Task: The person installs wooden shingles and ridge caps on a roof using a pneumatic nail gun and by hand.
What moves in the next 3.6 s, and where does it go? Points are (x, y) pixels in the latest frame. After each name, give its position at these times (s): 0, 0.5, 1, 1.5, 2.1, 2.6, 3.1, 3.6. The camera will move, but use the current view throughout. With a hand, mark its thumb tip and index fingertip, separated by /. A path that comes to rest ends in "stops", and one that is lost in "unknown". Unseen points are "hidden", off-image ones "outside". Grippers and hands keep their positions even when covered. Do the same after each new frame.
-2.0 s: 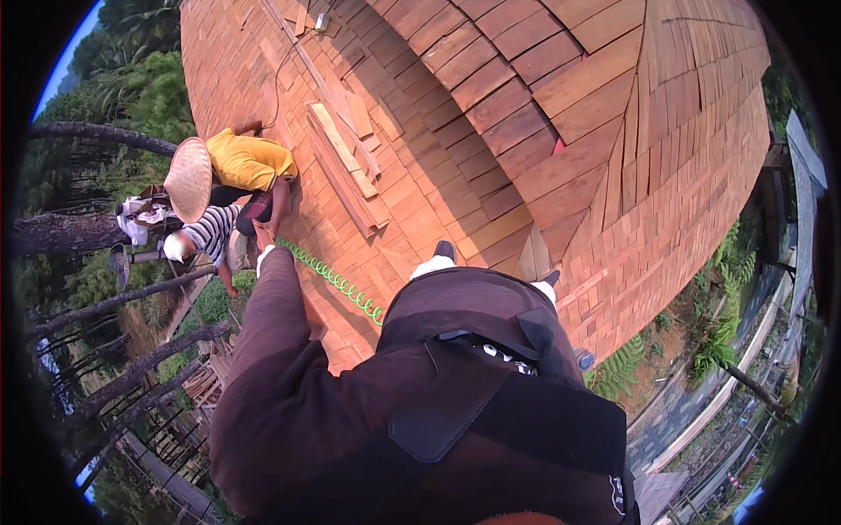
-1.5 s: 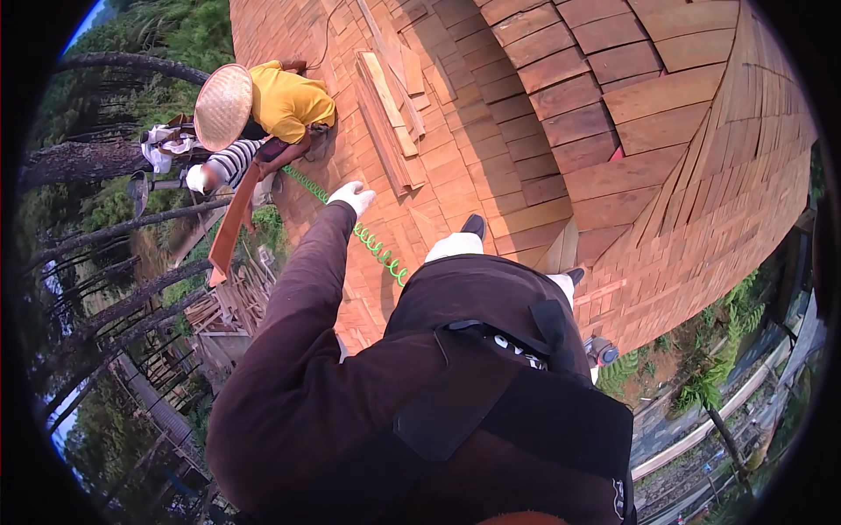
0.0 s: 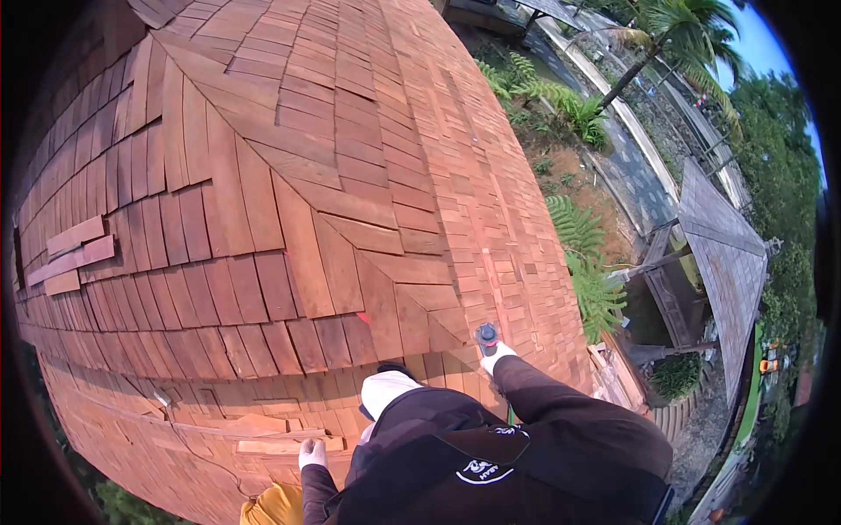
pneumatic nail gun: (488, 337) (485, 399) (494, 430) (486, 418) (493, 432) (486, 403) (485, 410) (491, 407)
left hand: (319, 441)/(305, 437) (329, 296)/(303, 257) (316, 308)/(303, 264) (334, 277)/(320, 250) (384, 277)/(379, 257) (391, 279)/(385, 260) stops
right hand: (483, 363)/(490, 354) (483, 423)/(490, 411) (486, 451)/(492, 442) (481, 436)/(489, 421) (491, 450)/(496, 441) (484, 421)/(486, 412) (486, 426)/(488, 417) (492, 425)/(494, 415)

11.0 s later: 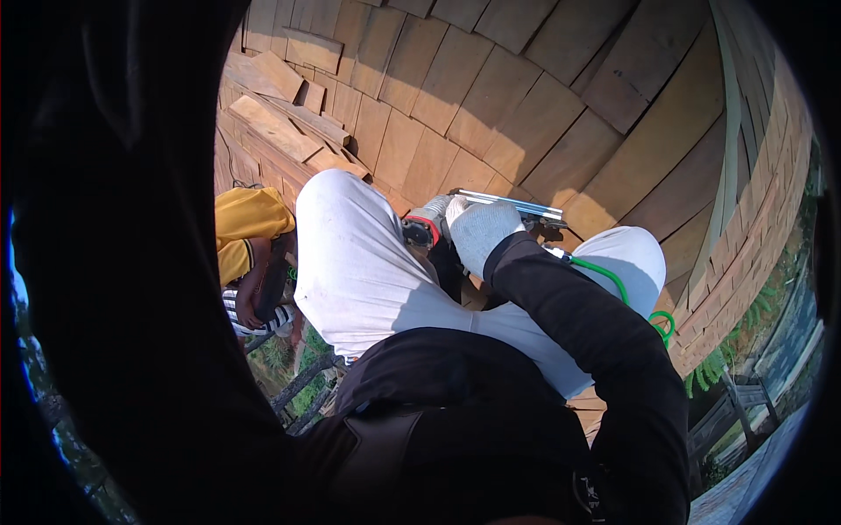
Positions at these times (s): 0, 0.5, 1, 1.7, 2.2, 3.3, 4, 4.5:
pneumatic nail gun: (453, 220) (448, 215) (542, 108) (730, 110) (730, 112) (726, 125) (718, 122) (756, 109)
light tan wooden shingle: hidden hidden hidden (241, 151) (241, 151) (267, 151) (176, 141) (245, 56)
right hand: (461, 232)/(462, 209) (457, 226)/(459, 207) (580, 160)/(588, 121) (726, 130)/(732, 120) (736, 129)/(738, 125) (728, 141)/(729, 137) (717, 144)/(727, 135) (758, 147)/(766, 126)

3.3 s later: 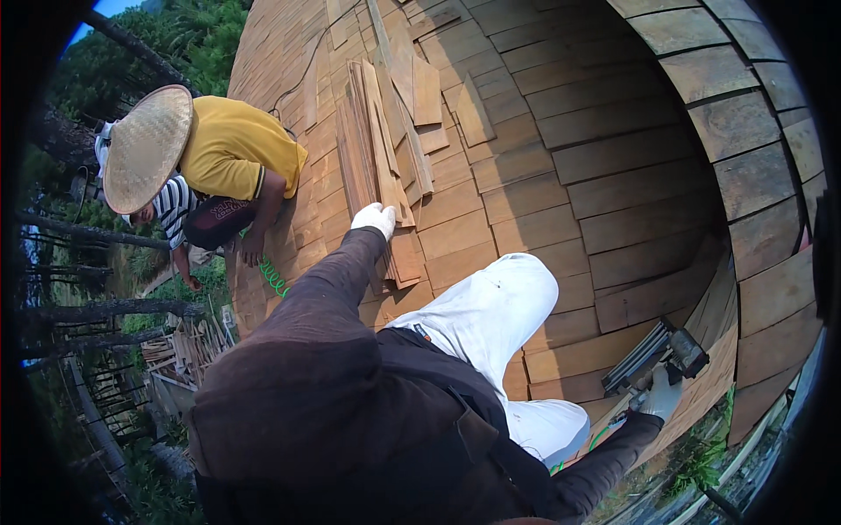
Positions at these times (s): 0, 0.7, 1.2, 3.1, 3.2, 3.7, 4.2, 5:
pneumatic nail gun: (664, 357) (661, 353) (688, 356) (690, 369) (692, 367) (692, 368) (695, 369) (695, 374)
light tan wooden shingle: (380, 138) (358, 54) (496, 98) (595, 101) (595, 98) (631, 75) stops
left hand: (388, 210)/(375, 210) (328, 114)/(333, 110) (458, 169)/(468, 164) (556, 110)/(556, 104) (555, 105)/(556, 98) (599, 82)/(587, 70) (609, 89)/(593, 71) (607, 88)/(594, 68)
right hand: (660, 365)/(661, 364) (653, 364)/(661, 362) (676, 375)/(688, 367) (676, 386)/(678, 389) (677, 385)/(679, 389) (677, 387)/(674, 391) (678, 388)/(676, 393) (678, 394)/(682, 394)

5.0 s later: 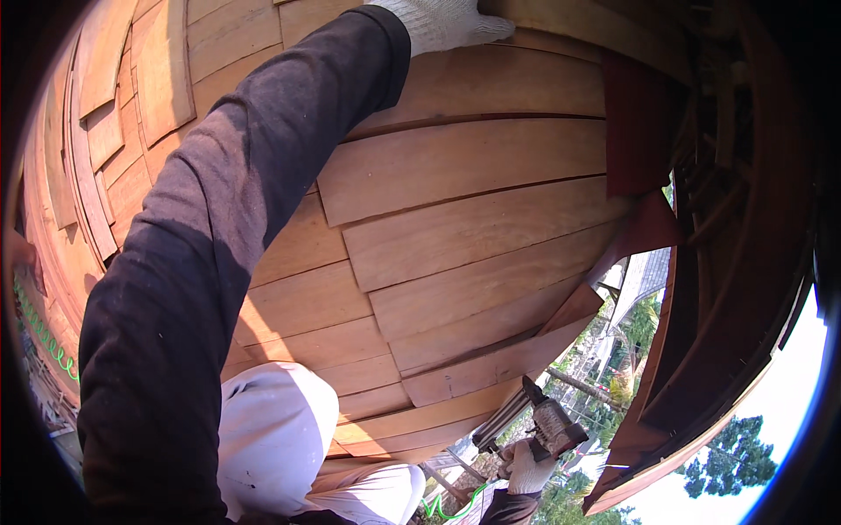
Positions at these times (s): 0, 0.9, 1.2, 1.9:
left hand: (502, 19)/outside (482, 3)/outside (488, 6)/outside (497, 10)/outside

